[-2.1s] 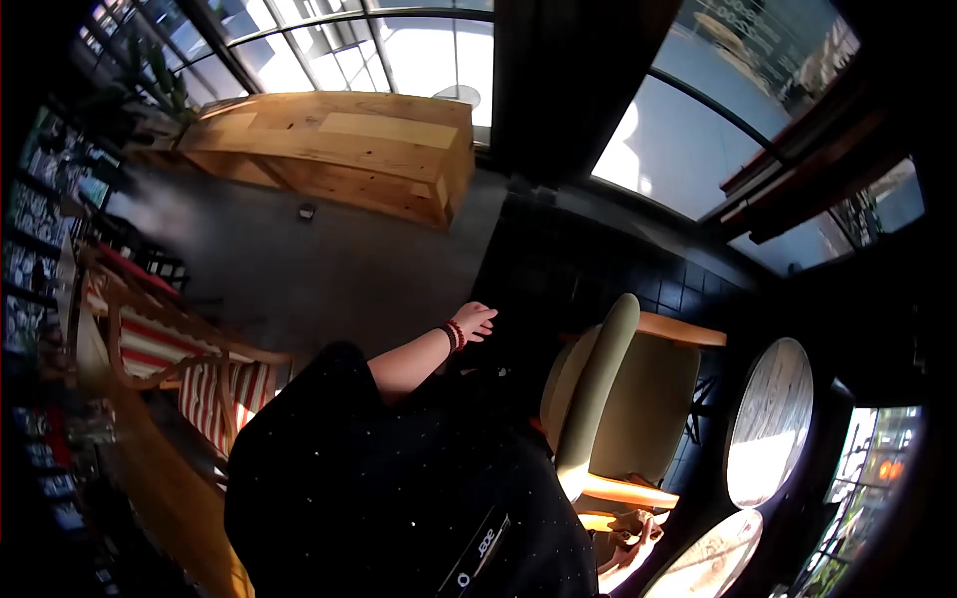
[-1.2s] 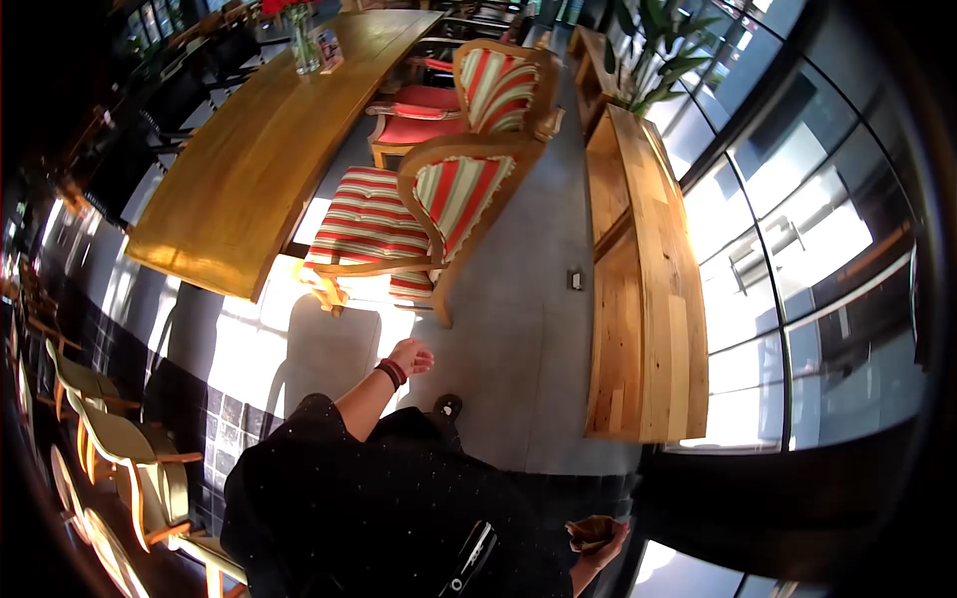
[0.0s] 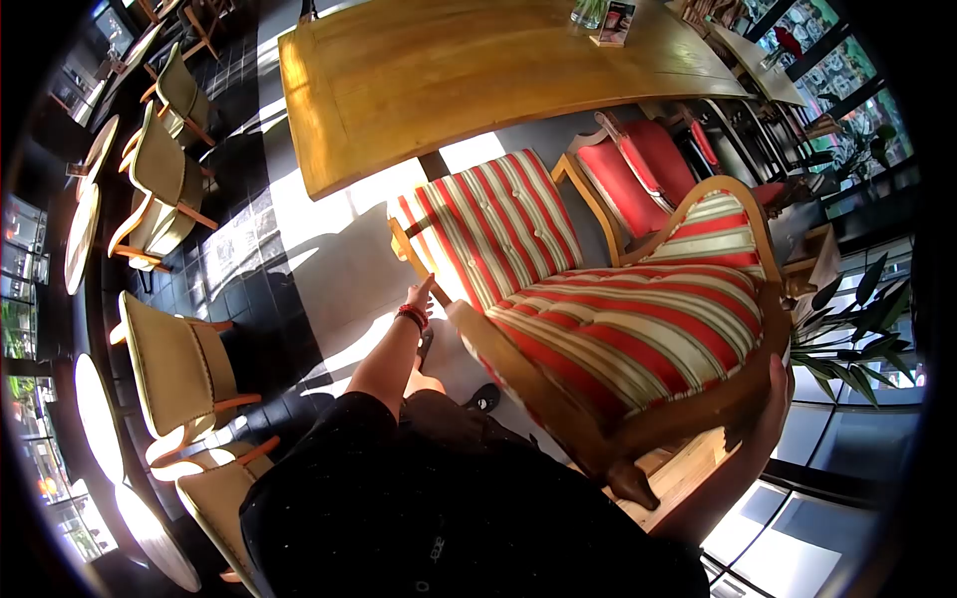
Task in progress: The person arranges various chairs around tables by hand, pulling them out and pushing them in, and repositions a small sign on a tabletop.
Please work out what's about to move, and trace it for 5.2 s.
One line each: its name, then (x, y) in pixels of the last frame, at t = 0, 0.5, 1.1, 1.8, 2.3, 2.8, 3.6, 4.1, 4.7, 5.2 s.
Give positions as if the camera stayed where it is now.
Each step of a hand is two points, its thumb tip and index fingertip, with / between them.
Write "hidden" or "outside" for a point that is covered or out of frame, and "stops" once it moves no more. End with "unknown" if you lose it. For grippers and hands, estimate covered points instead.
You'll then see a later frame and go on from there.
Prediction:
brown cloth: (739, 422) hidden hidden (613, 573) (604, 556) (742, 421) (819, 298) (815, 217) (800, 200) (800, 208)
striped wingback armchair: (561, 299) (552, 276) (548, 286) (546, 263) stops
red carved armchair: (643, 179) (643, 179) (643, 179) (643, 179) (643, 179) (643, 179) (643, 179) (715, 186) (724, 182) (728, 186)
left hand: (432, 274)/(428, 282) (437, 270)/(421, 268) (430, 266)/(417, 267) (438, 362)/(439, 370) (512, 386)/(512, 391) (624, 353)/(619, 357) (738, 248)/(731, 262) (734, 214)/(733, 219) (713, 229)/(714, 229) (713, 239)/(710, 236)
right hand: (780, 360)/(777, 347) (777, 361)/(772, 362) (772, 368)/(770, 367) (652, 554)/(657, 536) (636, 553)/(634, 544) (763, 407)/(757, 405) (831, 282)/(826, 279) (822, 196)/(814, 199) (800, 183)/(798, 181) (801, 191)/(798, 188)

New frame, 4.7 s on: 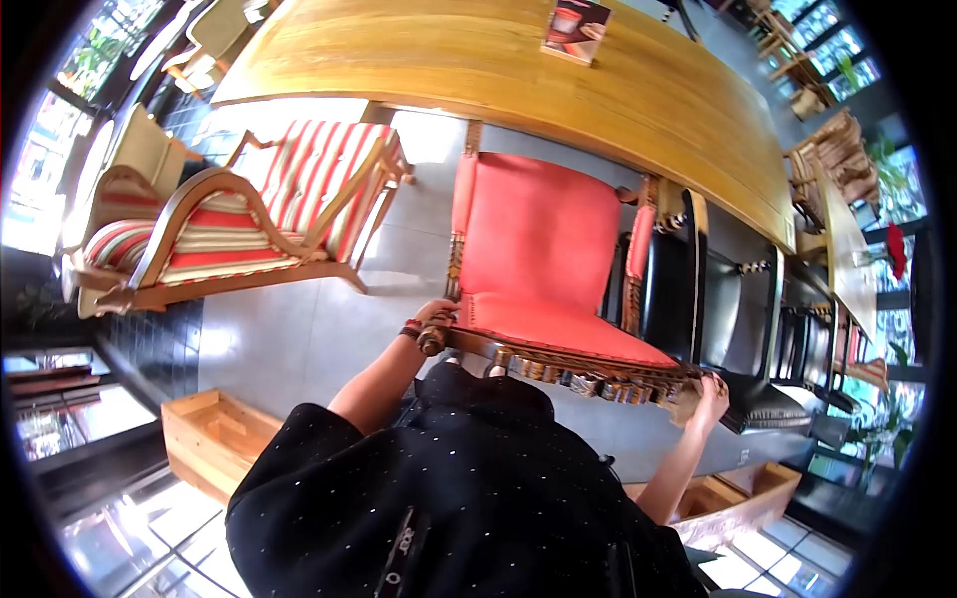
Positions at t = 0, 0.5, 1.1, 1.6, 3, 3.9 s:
brown cloth: (683, 404) (660, 413) (663, 416) (680, 450) (805, 438) (804, 440)
red carved armchair: (541, 269) (524, 271) (524, 279) (522, 262) (512, 230) (512, 230)
black leather armchair: (718, 314) (718, 314) (718, 314) (718, 314) (699, 335) (689, 333)
left hand: (448, 307)/(453, 310) (416, 311)/(422, 306) (420, 305)/(432, 307) (387, 291)/(402, 295) (736, 392)/(737, 397) (733, 397)/(733, 390)
right hand: (708, 377)/(712, 372) (687, 388)/(692, 381) (693, 392)/(698, 391) (697, 422)/(708, 409) (821, 412)/(810, 413) (816, 417)/(808, 413)

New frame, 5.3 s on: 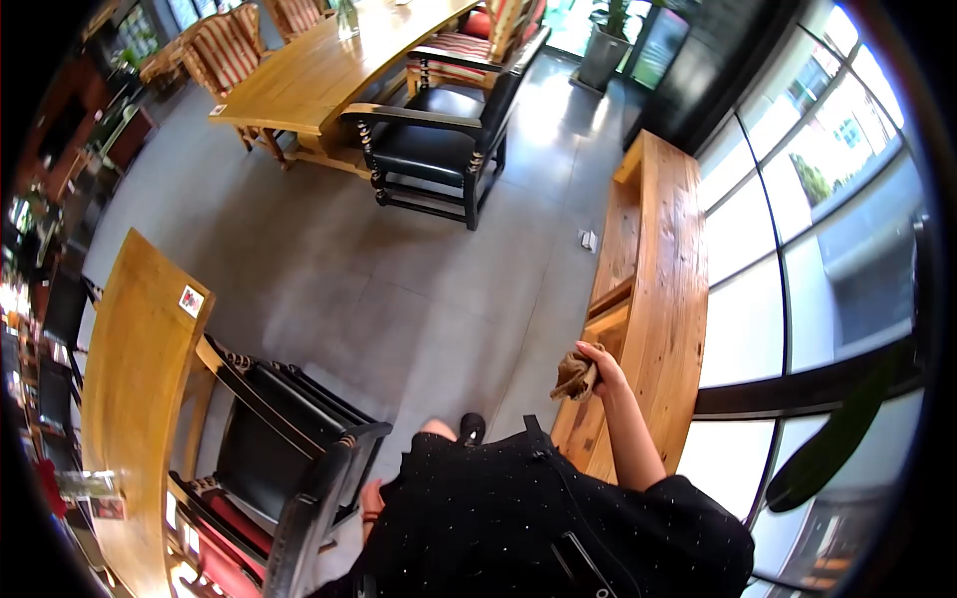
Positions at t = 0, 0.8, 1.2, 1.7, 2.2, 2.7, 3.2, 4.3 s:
brown cloth: (576, 375) (628, 165) (624, 82) (559, 34) (561, 34) (570, 26) (603, 15) outside
black leather armchair: (441, 135) (441, 135) (475, 90) (476, 89) (481, 83) (486, 71) stops
striped wingback armchair: (478, 42) (478, 42) (478, 42) (478, 42) (478, 42) (478, 42) (478, 42) (505, 24)
left hand: (385, 480)/(384, 473) (467, 104)/(465, 113) (497, 76)/(497, 89) (500, 69)/(501, 71) (503, 68)/(499, 71) (482, 72)/(476, 79) outside outside
right hand: (583, 342)/(577, 346) (635, 143)/(627, 146) (619, 67)/(615, 70) (547, 21)/(542, 25) (543, 27)/(541, 31) (556, 19)/(554, 23) (597, 5)/(594, 6) outside

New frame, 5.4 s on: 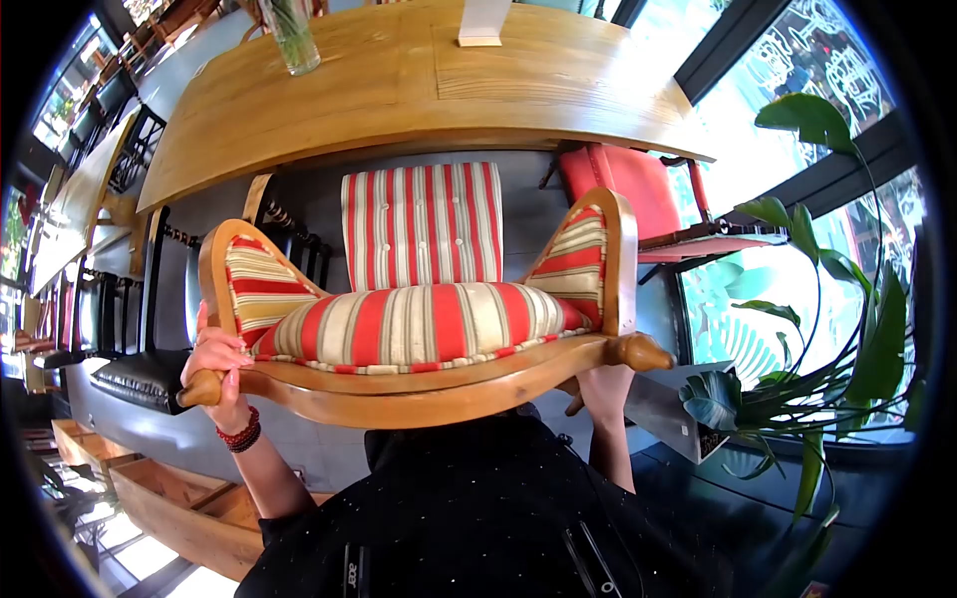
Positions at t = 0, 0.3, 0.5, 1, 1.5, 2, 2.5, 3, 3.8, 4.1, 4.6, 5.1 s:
brown cloth: (573, 396) (570, 391) (573, 379) (577, 383) (328, 425) (197, 421) (259, 432) (340, 439) (639, 459) (709, 376) (772, 278) (762, 251)
black leather armchair: (172, 321) (172, 321) (172, 321) (172, 321) (191, 329) (186, 321) (194, 321) (211, 314) (334, 227) stops
striped wingback armchair: (426, 306) (420, 297) (422, 291) (445, 251) (422, 269) stops
red carved armchair: (650, 202) (650, 202) (650, 202) (650, 202) (650, 202) (650, 202) (650, 202) (650, 202) (650, 202) (650, 202) (650, 202) (713, 199)
left hand: (235, 369)/(235, 366) (232, 370)/(231, 367) (238, 371)/(236, 367) (228, 425)/(177, 366) (161, 418)/(138, 383) (164, 405)/(144, 377) (172, 403)/(151, 375) (178, 414)/(158, 381) (599, 441)/(606, 424) (682, 339)/(680, 307) (727, 250)/(715, 207) (725, 236)/(723, 226)
right hand: (576, 350)/(599, 333) (575, 347)/(601, 330) (578, 338)/(599, 315) (581, 339)/(593, 327) (312, 397)/(319, 381) (190, 414)/(185, 376) (196, 405)/(192, 377) (317, 412)/(337, 394) (660, 432)/(659, 427) (729, 349)/(726, 345) (787, 248)/(777, 257) (774, 224)/(768, 228)

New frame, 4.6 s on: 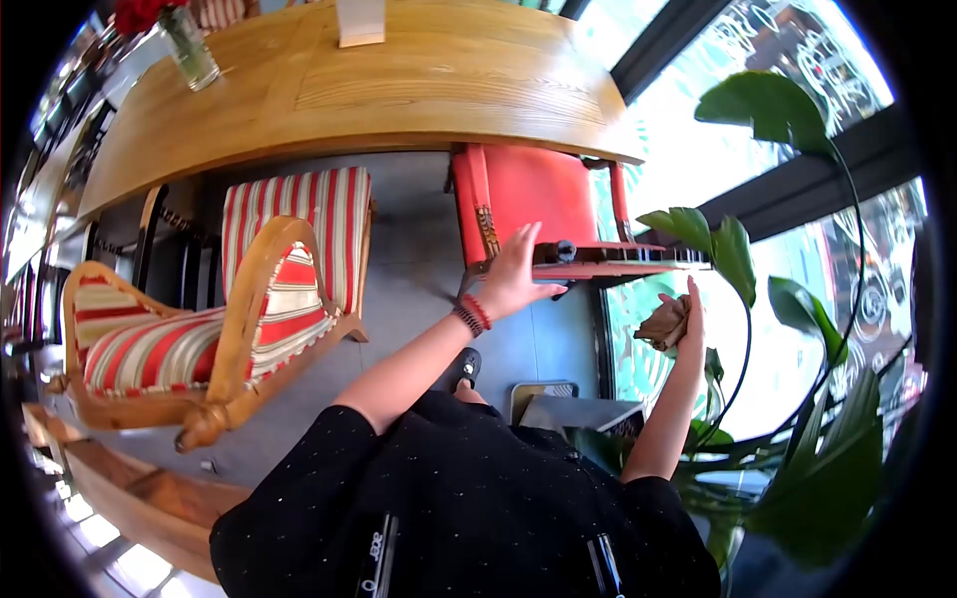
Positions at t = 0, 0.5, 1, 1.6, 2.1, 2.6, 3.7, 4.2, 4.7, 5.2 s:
brown cloth: (662, 324) (653, 283) (633, 350) (618, 408) (619, 408) (626, 404) (263, 442) (264, 431) (261, 428) (257, 425)
striped wingback armchair: (239, 306) (239, 306) (239, 306) (239, 306) (239, 306) (239, 306) (243, 286) (258, 266) (248, 252) (256, 273)
red carved armchair: (546, 209) (545, 219) (535, 255) (535, 291) (527, 279) (534, 264) (558, 278) stops
left hand: (557, 287)/(536, 224) (571, 265)/(570, 249) (539, 332)/(541, 314) (522, 391)/(532, 368) (528, 392)/(529, 373) (502, 418)/(497, 374) (143, 380)/(126, 361) (149, 363)/(138, 350) (146, 371)/(135, 359) (149, 359)/(141, 350)
right hand: (693, 282)/(679, 293) (678, 245)/(669, 251) (665, 310)/(657, 312) (655, 371)/(648, 370) (656, 367)/(645, 372) (666, 361)/(649, 369) (240, 404)/(255, 370) (241, 384)/(257, 364) (261, 382)/(281, 359) (245, 385)/(257, 370)

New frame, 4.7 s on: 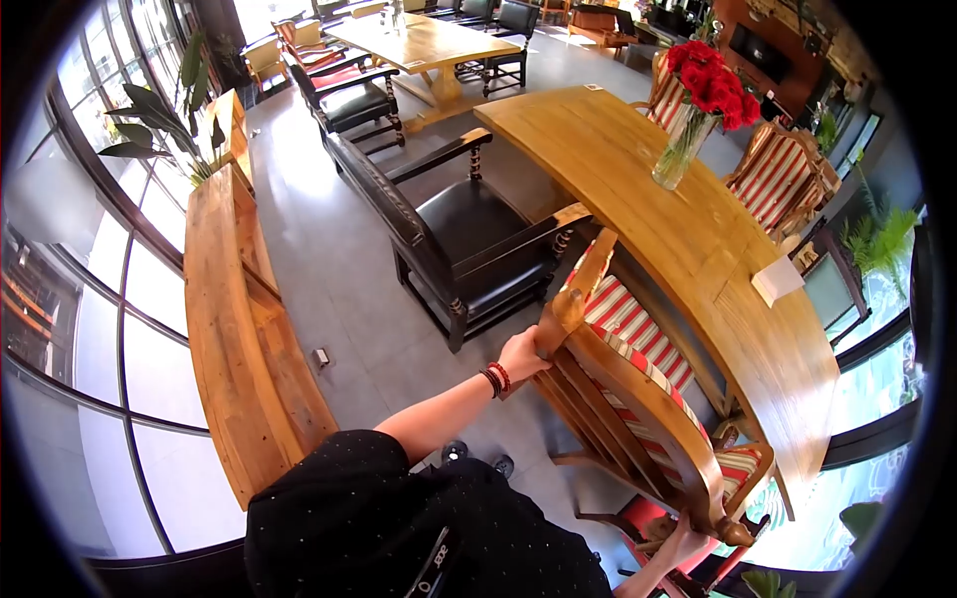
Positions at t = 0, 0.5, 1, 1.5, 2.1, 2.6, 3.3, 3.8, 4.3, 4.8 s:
brown cloth: (657, 532) (661, 530) (647, 537) (485, 416) (357, 264) (296, 136) (364, 93) (427, 54) (486, 41) (552, 54)
striped wingback armchair: (636, 366) (627, 382) (615, 361) stops
left hand: (550, 364)/(544, 339) (557, 358)/(553, 340) (516, 379)/(514, 351) (303, 339)/(308, 335) (256, 268)/(261, 269) (243, 222)/(247, 222) (311, 90)/(314, 91) (369, 78)/(371, 80) (436, 50)/(438, 52) (526, 38)/(528, 40)
right hand: (689, 511)/(702, 508) (689, 507)/(700, 506) (678, 518)/(689, 519) (504, 404)/(507, 402) (355, 263)/(363, 255) (295, 135)/(302, 130) (363, 92)/(374, 88) (428, 53)/(437, 50) (486, 40)/(494, 39) (556, 54)/(562, 54)

